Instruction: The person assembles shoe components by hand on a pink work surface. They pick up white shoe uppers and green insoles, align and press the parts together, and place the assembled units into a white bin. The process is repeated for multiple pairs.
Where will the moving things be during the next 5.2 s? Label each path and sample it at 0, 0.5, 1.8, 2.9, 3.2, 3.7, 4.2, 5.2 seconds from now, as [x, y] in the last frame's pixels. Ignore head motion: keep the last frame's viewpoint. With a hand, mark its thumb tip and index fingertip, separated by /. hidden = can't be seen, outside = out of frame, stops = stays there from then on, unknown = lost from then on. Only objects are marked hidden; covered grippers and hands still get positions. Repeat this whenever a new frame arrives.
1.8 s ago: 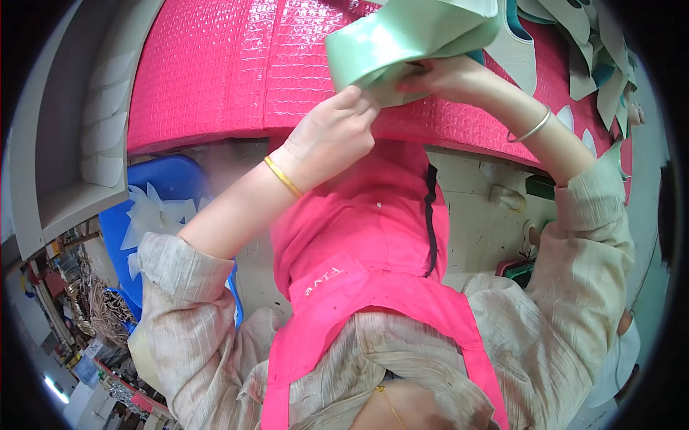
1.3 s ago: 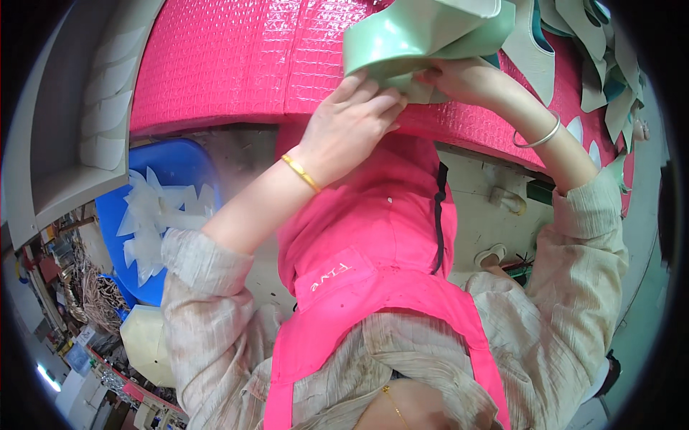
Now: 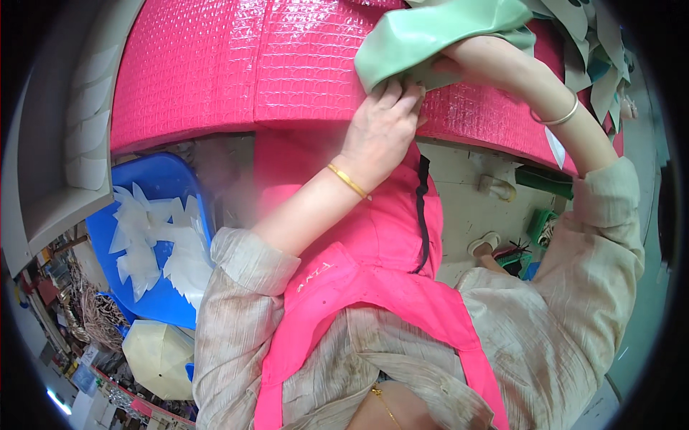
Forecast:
mint green shoe upper: [436, 38] [445, 42] [439, 25] [306, 69] [338, 63] [377, 76] [408, 111] [395, 96]
left hand: [420, 121]/[424, 89] [439, 115]/[440, 84] [396, 126]/[403, 107] [342, 202]/[346, 180] [300, 31]/[282, 31] [359, 31]/[321, 4] [361, 117]/[368, 114] [398, 146]/[393, 139]
right hand: [433, 65]/[420, 50] [452, 64]/[440, 51] [460, 116]/[454, 103] [356, 68]/[339, 37] [382, 85]/[361, 70] [425, 65]/[418, 54] [457, 114]/[448, 99] [408, 50]/[403, 21]

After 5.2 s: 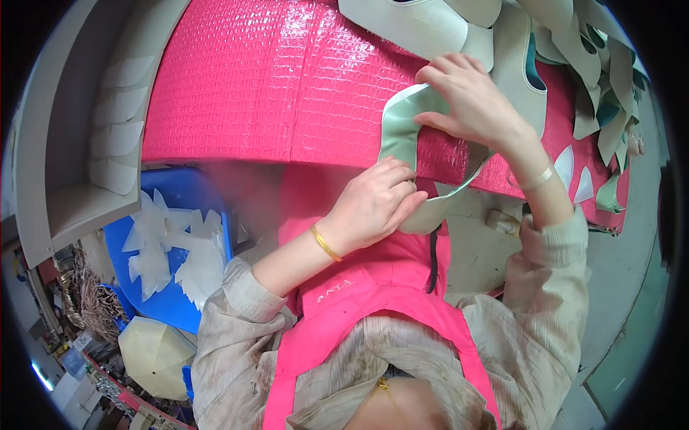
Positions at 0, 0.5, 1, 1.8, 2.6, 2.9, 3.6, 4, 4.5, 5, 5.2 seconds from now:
mint green shoe upper: [418, 150] [411, 149] [418, 147] [441, 143] [451, 150] [445, 141] [466, 157] [471, 163] [476, 159] [482, 157] [488, 158]
left hand: [417, 196]/[413, 189] [420, 182]/[413, 185] [420, 188]/[417, 181] [419, 160]/[419, 129] [431, 138]/[433, 114] [409, 215]/[407, 196] [436, 180]/[446, 151] [454, 168]/[461, 142] [462, 166]/[464, 149] [473, 160]/[469, 150] [478, 171]/[474, 148]
right hand: [433, 106]/[432, 77] [425, 132]/[418, 109] [426, 134]/[421, 125] [424, 113]/[427, 94] [447, 107]/[456, 91] [461, 135]/[466, 125] [464, 134]/[469, 115] [465, 126]/[472, 111] [475, 125]/[488, 118] [501, 156]/[516, 148] [511, 164]/[519, 154]

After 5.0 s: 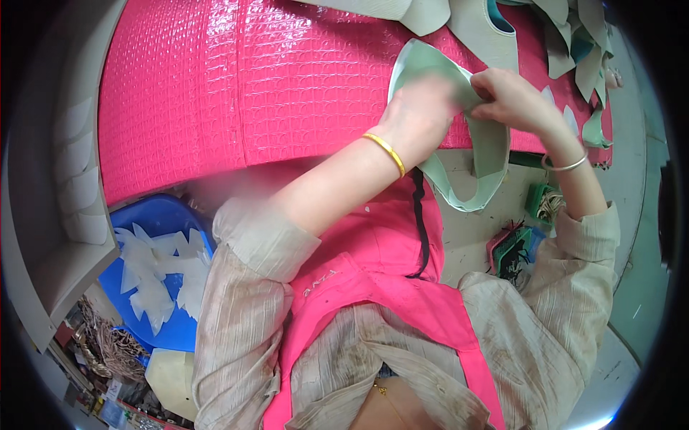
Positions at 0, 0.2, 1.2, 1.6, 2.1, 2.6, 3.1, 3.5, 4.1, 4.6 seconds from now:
mint green shoe upper: [454, 113] [462, 113] [441, 108] [457, 114] [457, 115] [456, 114] [454, 116] [464, 124] [456, 125] [450, 118]
left hand: [445, 119]/[439, 108] [453, 129]/[444, 106] [434, 133]/[441, 108] [440, 123]/[444, 104] [444, 124]/[453, 101] [451, 123]/[461, 104] [453, 127]/[463, 110] [460, 122]/[472, 103] [451, 122]/[472, 107] [452, 116]/[467, 96]
right hand: [476, 109]/[490, 97] [488, 115]/[494, 103] [458, 101]/[464, 90] [462, 84]/[474, 84] [467, 97]/[480, 90] [469, 109]/[480, 90] [476, 115]/[484, 91] [492, 140]/[503, 104] [489, 165]/[467, 134] [472, 167]/[473, 126]

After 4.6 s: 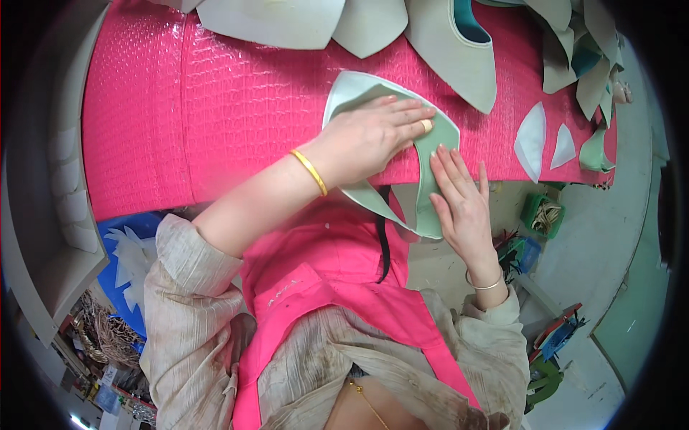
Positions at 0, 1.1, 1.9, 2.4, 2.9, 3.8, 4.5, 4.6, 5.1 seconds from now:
mint green shoe upper: [407, 145] [287, 153] [221, 132] [235, 139] [314, 96] [646, 172] [599, 154] [600, 155] [606, 160]
left hand: [407, 144]/[429, 119] [254, 237]/[282, 208] [155, 130]/[169, 123] [181, 110]/[199, 100] [315, 160]/[306, 154] [399, 204]/[404, 192] [283, 61]/[292, 20] outside unknown
right hand: [433, 197]/[435, 154] [344, 278]/[340, 232] [214, 205]/[241, 207] [306, 253]/[305, 178] [329, 81]/[311, 83] [635, 161]/[637, 161] [612, 116]/[619, 116] [619, 72]/[613, 59] outside

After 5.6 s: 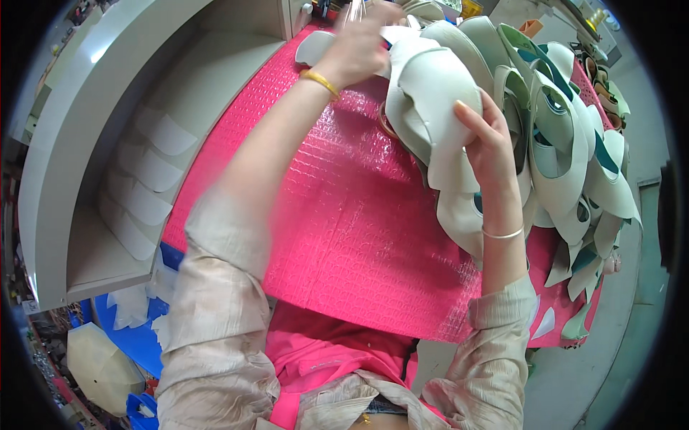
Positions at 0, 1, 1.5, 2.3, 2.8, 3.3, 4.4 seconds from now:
white shoe upper with green heel lining: [436, 102] [452, 211] [492, 160] [395, 326] [370, 312] [423, 279] [405, 307]
white shoe upper with teal lining: [401, 38] [409, 58] [413, 145] stops
pile of white shoe uppers: [549, 156] [549, 156] [549, 156] [549, 156] [543, 162] [546, 159] [528, 180]
left hand: [393, 44]/[404, 18] [428, 23]/[448, 12] [438, 153]/[424, 166] [408, 303]/[405, 298] [377, 304]/[395, 280] [407, 263]/[411, 244] [452, 278]/[455, 260]
right hand: [466, 104]/[456, 84] [464, 241]/[470, 232] [513, 210]/[522, 193] [385, 386]/[371, 373] [469, 197]/[497, 181] [520, 164]/[533, 145] [551, 318]/[554, 317]

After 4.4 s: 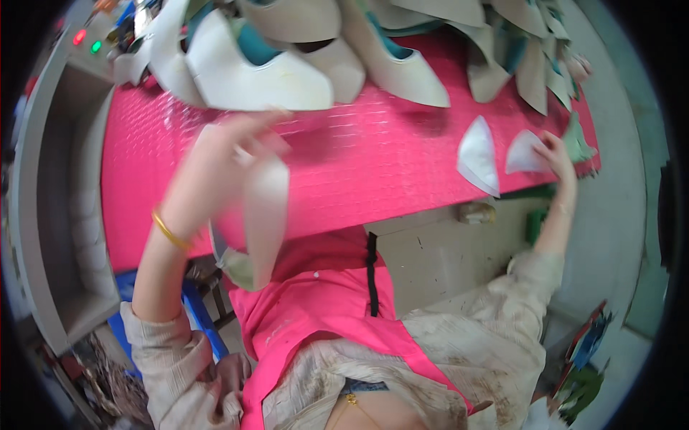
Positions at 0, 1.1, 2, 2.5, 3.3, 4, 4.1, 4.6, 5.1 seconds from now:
white shoe upper with green heel lining: [253, 210] [232, 236] [245, 242] [246, 243] [249, 244] [203, 232] [178, 211] [171, 203] [171, 203]
white triangular toe piece: [525, 154] [247, 224] [224, 209] [224, 210] [221, 214] [179, 205] [150, 182] [153, 175] [153, 175]
left hand: [265, 150]/[267, 131] [205, 219]/[210, 209] [207, 225]/[213, 236] [210, 224]/[213, 236] [210, 265]/[216, 239] [155, 259]/[149, 242] [120, 228]/[114, 215] [90, 196]/[86, 181] [70, 204]/[69, 199]
right hand: [535, 149]/[539, 146] [235, 195]/[240, 201] [230, 187]/[242, 181] [230, 187]/[242, 181] [264, 237]/[242, 214] [216, 204]/[191, 202] [187, 181]/[168, 179] [204, 166]/[195, 161] [159, 169]/[153, 166]

